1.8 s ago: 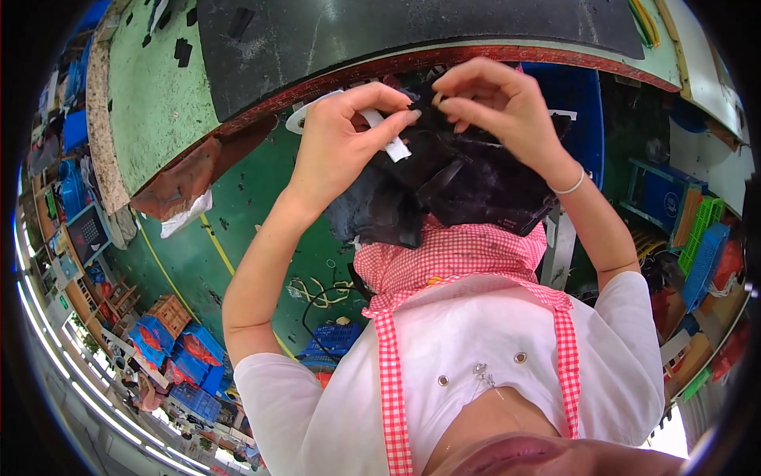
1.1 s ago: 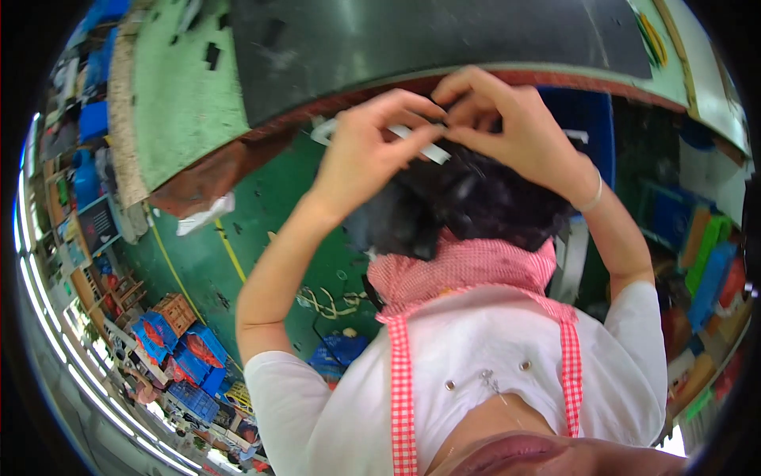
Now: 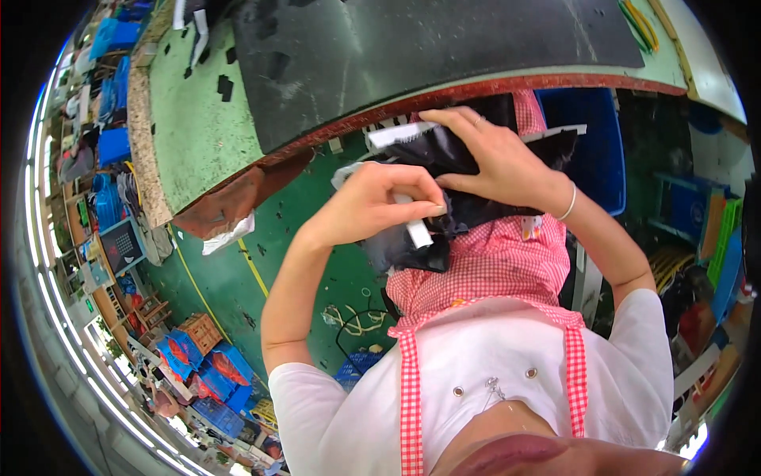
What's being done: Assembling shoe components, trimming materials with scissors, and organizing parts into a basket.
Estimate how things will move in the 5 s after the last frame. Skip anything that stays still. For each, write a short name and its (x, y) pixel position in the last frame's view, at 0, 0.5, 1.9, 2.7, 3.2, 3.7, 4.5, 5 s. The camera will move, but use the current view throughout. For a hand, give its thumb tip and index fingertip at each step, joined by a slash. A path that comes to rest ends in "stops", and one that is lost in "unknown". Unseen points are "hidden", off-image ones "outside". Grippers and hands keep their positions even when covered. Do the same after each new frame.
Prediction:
black boot upper with white trim: (446, 178) (463, 206) (471, 210) (474, 209) (466, 212) (458, 217) (373, 61) (387, 98)
left hand: (437, 213)/(438, 209) (447, 192)/(447, 190) (461, 191)/(464, 183) (467, 192)/(468, 181) (466, 181)/(466, 179) (461, 203)/(450, 191) (369, 82)/(371, 69) (347, 80)/(357, 67)
right hand: (458, 179)/(433, 121) (477, 182)/(478, 171) (491, 199)/(502, 172) (490, 194)/(503, 168) (485, 204)/(479, 193) (489, 216)/(491, 199) (436, 80)/(430, 49) (399, 63)/(402, 46)

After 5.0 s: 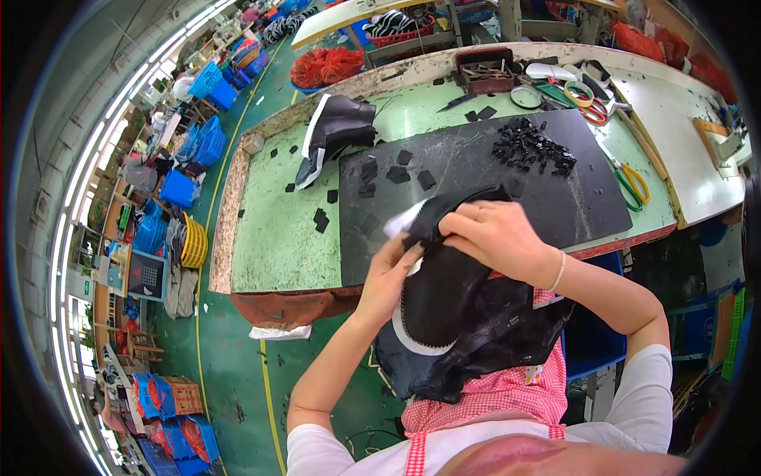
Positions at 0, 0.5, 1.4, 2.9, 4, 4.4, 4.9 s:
black boot upper with white trim: (442, 268) (455, 232) (464, 234) (453, 277) (455, 287) (449, 295) (456, 200)
small black zipper slider: hidden hidden (481, 251) (481, 250) (477, 227) (467, 241) hidden
left hand: (419, 250)/(426, 241) (451, 261)/(459, 260) (464, 281)/(473, 275) (415, 280)/(438, 260) (443, 316)/(445, 281) (419, 325)/(440, 281) (405, 251)/(403, 232)
right hand: (454, 246)/(458, 235) (483, 259)/(483, 247) (492, 257)/(496, 251) (487, 265)/(492, 233) (479, 239)/(490, 218) (477, 279)/(489, 254) (579, 195)/(578, 185)

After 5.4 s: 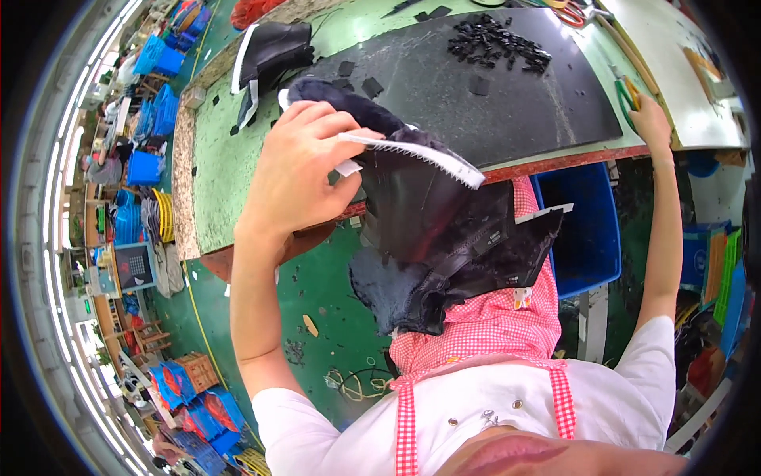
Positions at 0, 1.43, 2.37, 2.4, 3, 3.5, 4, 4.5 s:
black boot upper with white trim: (398, 173) (413, 153) (371, 288) (370, 288) (314, 91) (296, 115) (217, 125) (227, 125)
black boot upper with white trim: (440, 262) (440, 262) (440, 262) (440, 262) (440, 262) (440, 262) (440, 262) (456, 264)
scissors with green and yellow handles: (623, 88) (471, 101) (480, 188) (482, 188) (611, 68) (620, 104) stops
left hand: (350, 164)/(365, 143) (403, 98)/(406, 86) (406, 196)/(406, 192) (405, 193)/(405, 189) (323, 142)/(302, 149) (282, 98)/(278, 92) (234, 115)/(226, 118) (377, 308)/(402, 281)
right hand: (636, 106)/(638, 102) (439, 127)/(468, 94) (490, 244)/(507, 200) (490, 242)/(510, 199) (610, 82)/(618, 82) (545, 141)/(538, 132) (442, 237)/(437, 208) (488, 239)/(482, 208)

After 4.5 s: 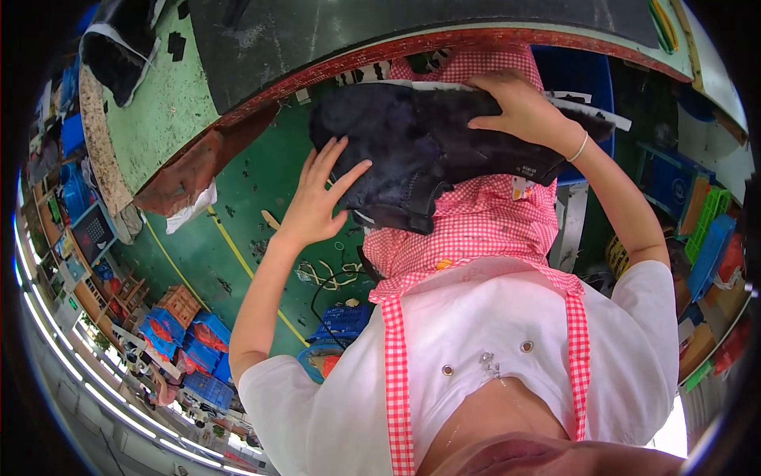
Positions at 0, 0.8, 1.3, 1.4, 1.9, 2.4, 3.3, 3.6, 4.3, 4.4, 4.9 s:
black boot upper with white trim: (440, 143) (440, 173) (457, 177) (469, 172) (470, 169) (451, 168) (466, 175) (476, 166) (443, 179) (445, 180) (447, 173)
small black zipper slider: hidden hidden hidden hidden hidden (445, 88) (406, 117) (392, 129) hidden hidden hidden
left hand: (341, 202)/(370, 166) (390, 103)/(396, 90) (419, 126)/(407, 109) (424, 130)/(426, 104) (427, 123)/(421, 115) (418, 110)/(413, 107) (402, 115)/(409, 109) (389, 126)/(396, 121) (409, 176)/(416, 169) (413, 171)/(420, 164) (429, 147)/(431, 135)
right hand: (479, 113)/(473, 75) (414, 144)/(413, 143) (432, 159)/(428, 146) (458, 125)/(460, 113) outside (465, 86)/(455, 73) (481, 137)/(496, 134) (564, 160)/(578, 174) (454, 138)/(448, 115) (466, 129)/(458, 112) (460, 157)/(457, 137)

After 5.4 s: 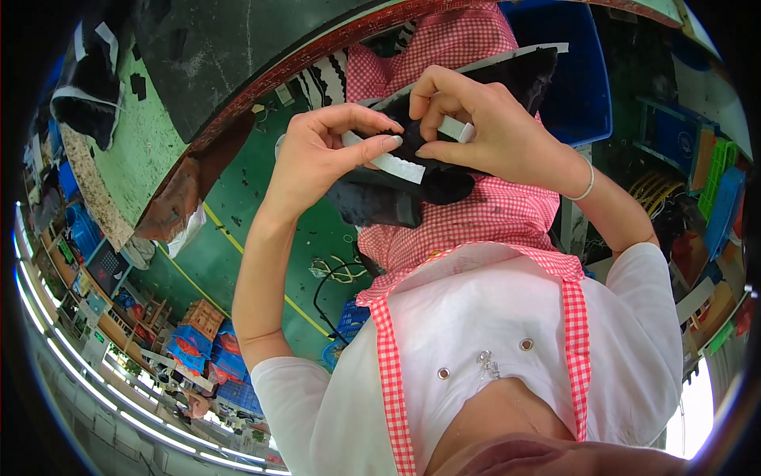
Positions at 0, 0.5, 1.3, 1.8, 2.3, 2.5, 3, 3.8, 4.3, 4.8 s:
black boot upper with white trim: (410, 164) (413, 166) (409, 169) (406, 156) outside outside (321, 48) (302, 62) (308, 77) (314, 81)
left hand: (393, 144)/(394, 129) (402, 145)/(402, 130) (402, 128)/(401, 123) (412, 154)/(410, 140) (288, 61)/(300, 33) (310, 63)/(333, 47) (327, 129)/(335, 103) (296, 108)/(295, 46) (281, 106)/(296, 66) (327, 88)/(297, 53)
right hand: (432, 150)/(427, 112) (431, 141)/(433, 104) (425, 153)/(420, 145) (436, 165)/(440, 138) (367, 50)/(363, 26) (370, 45)/(376, 9) outside (366, 20)/outside (372, 12)/outside (360, 1)/outside

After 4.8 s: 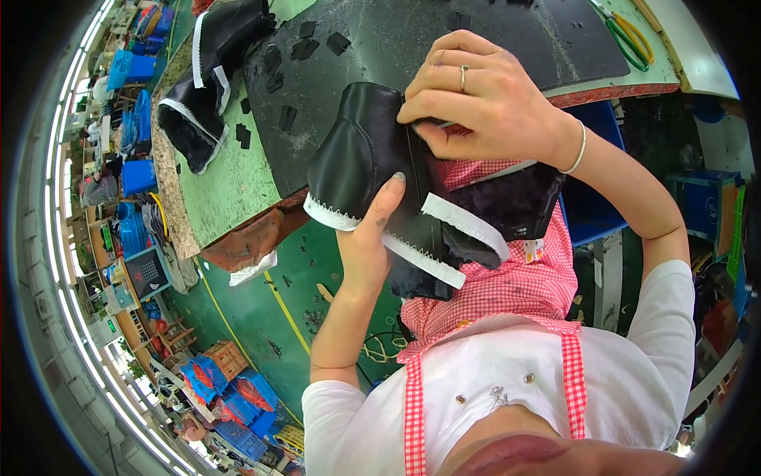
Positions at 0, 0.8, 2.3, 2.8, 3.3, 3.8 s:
black boot upper with white trim: (392, 178) (406, 185) (366, 97) (374, 83) (378, 77) (368, 69)
small black zipper slider: hidden hidden (383, 148) (407, 121) (409, 123) hidden
left hand: (400, 184)/(381, 155) (398, 241)/(393, 184) (328, 90)/(340, 37) (391, 151)/(426, 161) (374, 129)/(407, 131) (377, 139)/(404, 139)
right hand: (424, 128)/(424, 112) (459, 70)/(455, 44) (441, 140)/(409, 116) (457, 129)/(420, 98) (621, 25)/(621, 10) (633, 46)/(637, 36)

